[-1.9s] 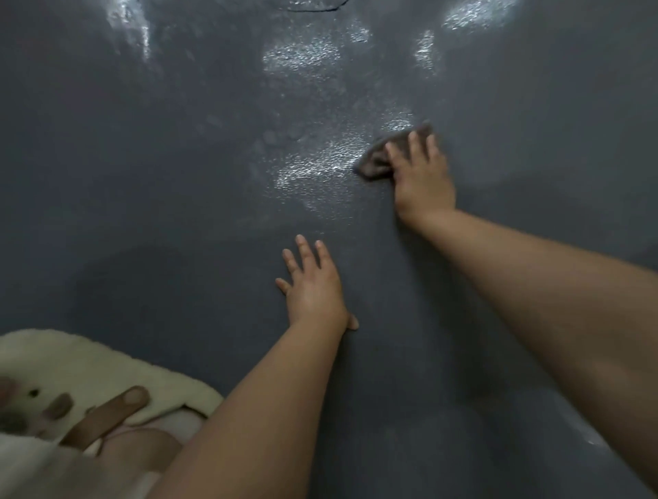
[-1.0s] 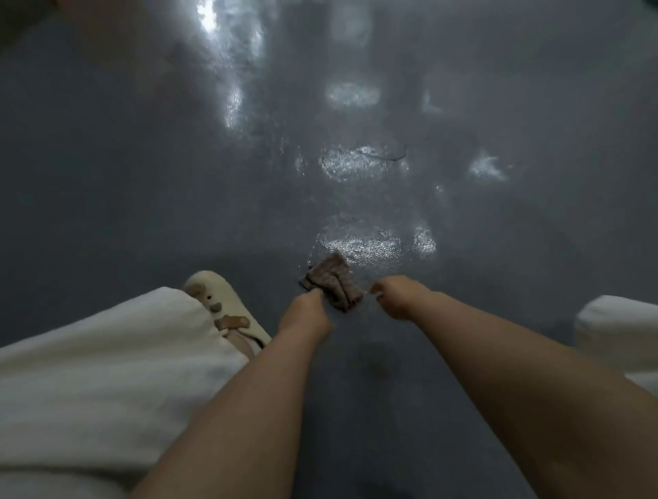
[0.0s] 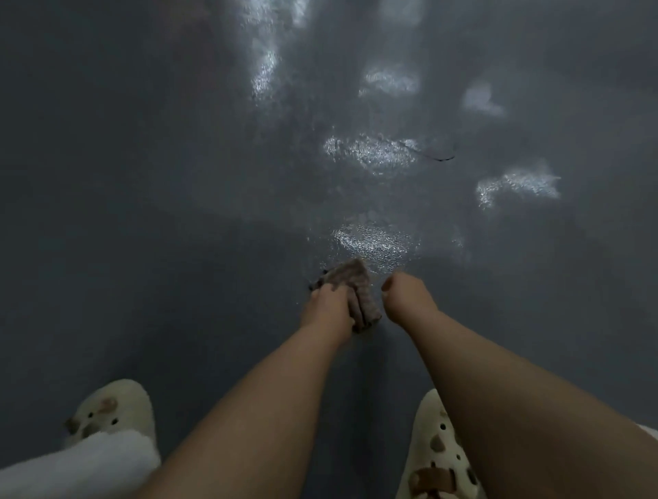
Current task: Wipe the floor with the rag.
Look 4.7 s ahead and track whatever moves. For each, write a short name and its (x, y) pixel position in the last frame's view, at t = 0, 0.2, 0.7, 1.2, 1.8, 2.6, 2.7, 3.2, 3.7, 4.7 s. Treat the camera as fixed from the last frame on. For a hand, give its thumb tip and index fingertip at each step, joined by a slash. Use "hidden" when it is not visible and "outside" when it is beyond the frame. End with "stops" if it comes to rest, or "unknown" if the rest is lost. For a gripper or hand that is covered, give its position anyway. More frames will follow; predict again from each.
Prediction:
brown rag: (350, 291) (350, 290) (355, 294) (377, 276) (384, 255) (335, 278) (356, 283) (362, 310) (318, 281) (255, 226)
left hand: (353, 316)/(347, 290) (342, 296)/(340, 274) (344, 269)/(338, 266) (378, 296)/(372, 290) (311, 325)/(310, 258) (309, 322)/(288, 266) (302, 329)/(284, 271) (254, 370)/(225, 311) (254, 371)/(224, 317) (205, 333)/(179, 285)
right hand: (392, 295)/(384, 297) (364, 289)/(367, 295) (367, 273)/(359, 269) (408, 297)/(397, 290) (367, 259)/(379, 238) (327, 292)/(332, 278) (344, 293)/(352, 277) (340, 322)/(361, 302) (307, 292)/(315, 271) (245, 236)/(251, 216)

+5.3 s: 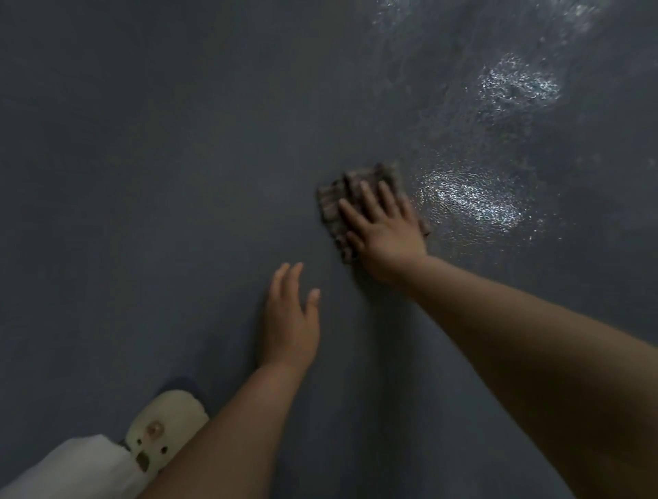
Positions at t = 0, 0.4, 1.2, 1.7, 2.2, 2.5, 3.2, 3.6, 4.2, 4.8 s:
brown rag: (365, 209) (313, 309) (276, 247) (302, 302) (216, 310) (315, 375) (237, 350) (357, 406) (331, 302) (430, 367)
left hand: (316, 284)/(295, 263) (299, 285)/(275, 266) (308, 224)/(275, 194) (363, 298)/(330, 272) (239, 274)/(197, 266) (371, 357)/(331, 341) (261, 312)/(213, 306) (427, 436)/(382, 372) (397, 300)/(356, 257) (346, 346)/(342, 312)
right hand: (345, 229)/(341, 194) (317, 308)/(304, 298) (383, 288)/(388, 262) (382, 287)/(390, 259) (385, 288)/(390, 264) (385, 291)/(388, 265) (389, 288)/(387, 252) (390, 287)/(388, 250) (417, 282)/(410, 252) (397, 368)/(403, 340)

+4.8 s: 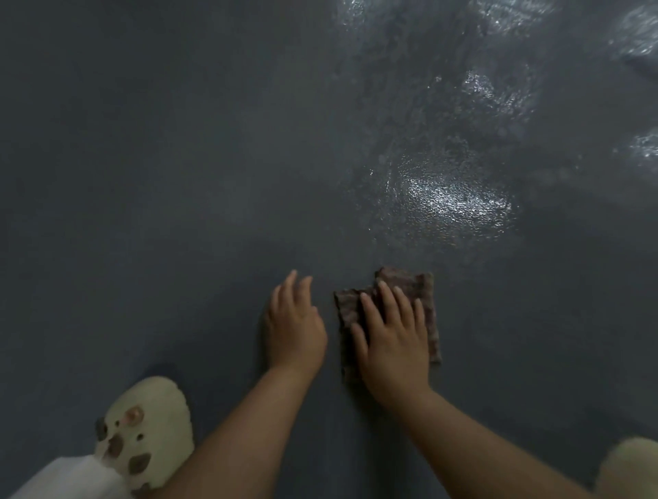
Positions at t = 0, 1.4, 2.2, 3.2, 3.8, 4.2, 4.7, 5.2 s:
brown rag: (389, 319) (584, 283) (573, 301) (242, 365) (249, 252) (148, 404) (219, 305) (209, 417)
left hand: (312, 310)/(307, 281) (419, 379)/(398, 291) (419, 384)/(398, 292) (232, 441)/(170, 374) (233, 441)/(175, 373) (223, 454)/(123, 454) (234, 465)/(150, 483) (235, 465)/(159, 480)
right hand: (358, 321)/(364, 300) (546, 266)/(578, 250) (549, 311)/(563, 283) (237, 418)/(238, 393) (216, 271)/(221, 242) (138, 455)/(116, 433) (211, 334)/(201, 307) (240, 449)/(230, 431)

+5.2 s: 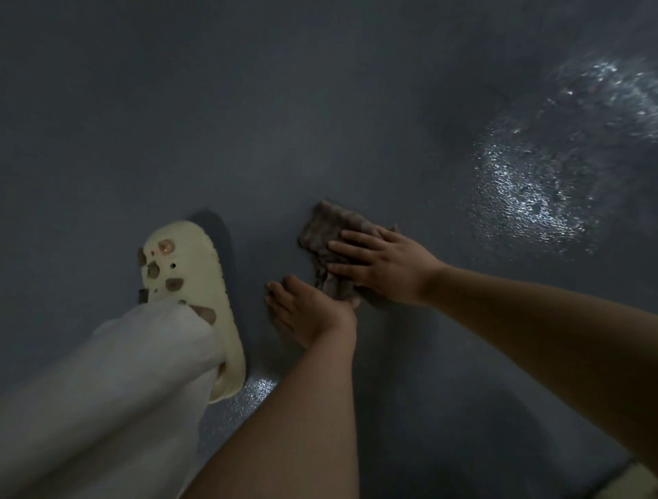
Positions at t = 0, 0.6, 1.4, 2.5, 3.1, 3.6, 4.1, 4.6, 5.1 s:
brown rag: (341, 247) (435, 207) (522, 210) outside (574, 313) (518, 278) (581, 343) (586, 286) (656, 362)
left hand: (353, 292)/(287, 275) (355, 292)/(289, 276) (351, 291)/(284, 271) outside (648, 376)/(574, 305) (538, 248)/(485, 226) (638, 395)/(607, 328) (607, 297)/(618, 253) outside
right hand: (366, 280)/(350, 268) (405, 243)/(402, 213) (483, 236)/(494, 198) outside outside outside outside outside outside

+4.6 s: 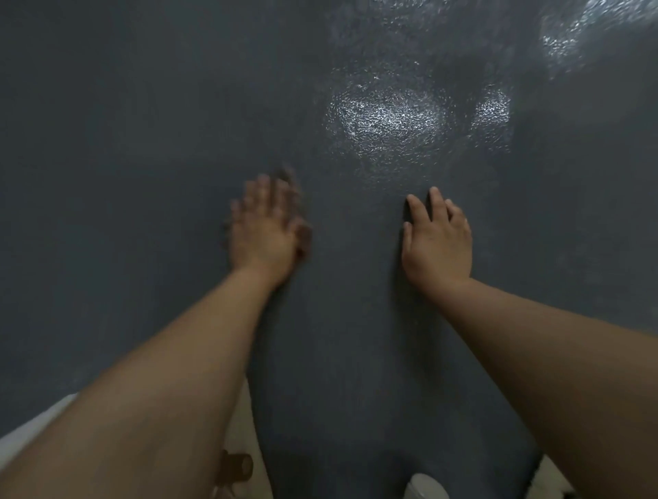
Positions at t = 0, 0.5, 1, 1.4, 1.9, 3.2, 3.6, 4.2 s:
brown rag: (273, 216) (358, 234) (304, 156) (394, 191) (295, 101) (515, 104) (569, 53) (484, 175)
left hand: (292, 213)/(274, 176) (408, 267)/(401, 229) (327, 161)/(317, 120) (425, 219)/(430, 184) (319, 101)/(300, 71) (451, 191)/(443, 139) (449, 198)/(444, 143) (426, 186)/(424, 143)
right hand: (406, 221)/(413, 191) (458, 207)/(460, 179) (473, 184)/(477, 157) (491, 175)/(491, 156) (498, 170)/(488, 158) (485, 122)/(496, 86) (549, 67)/(564, 37) (459, 204)/(457, 186)

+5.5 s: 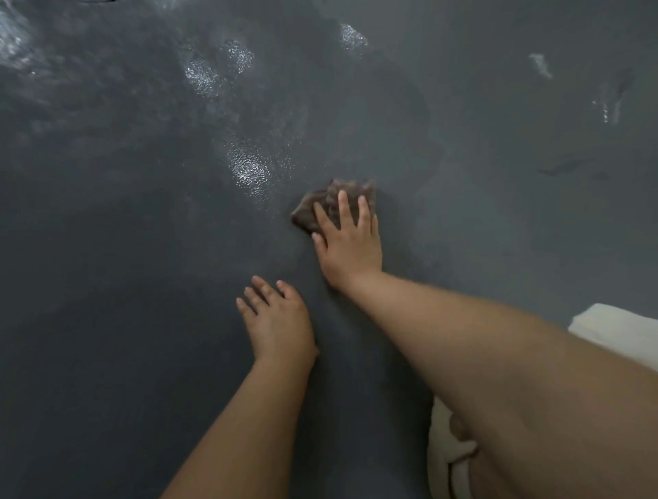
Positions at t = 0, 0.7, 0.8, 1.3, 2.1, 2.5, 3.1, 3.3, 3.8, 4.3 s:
brown rag: (337, 206) (413, 241) (388, 273) (392, 176) (333, 219) (417, 299) (238, 412) outside outside outside
left hand: (310, 342)/(274, 276) (313, 342)/(276, 275) (312, 339)/(277, 275) (317, 341)/(278, 274) (317, 343)/(276, 274) (306, 377)/(275, 318) outside/(199, 478) outside outside outside/(236, 493)
right hand: (315, 233)/(317, 203) (381, 259)/(401, 242) (349, 298)/(365, 286) (367, 189)/(383, 166) (337, 246)/(328, 216) (388, 314)/(407, 284) (261, 457)/(237, 418) outside/(285, 492) outside (334, 489)/(318, 459)

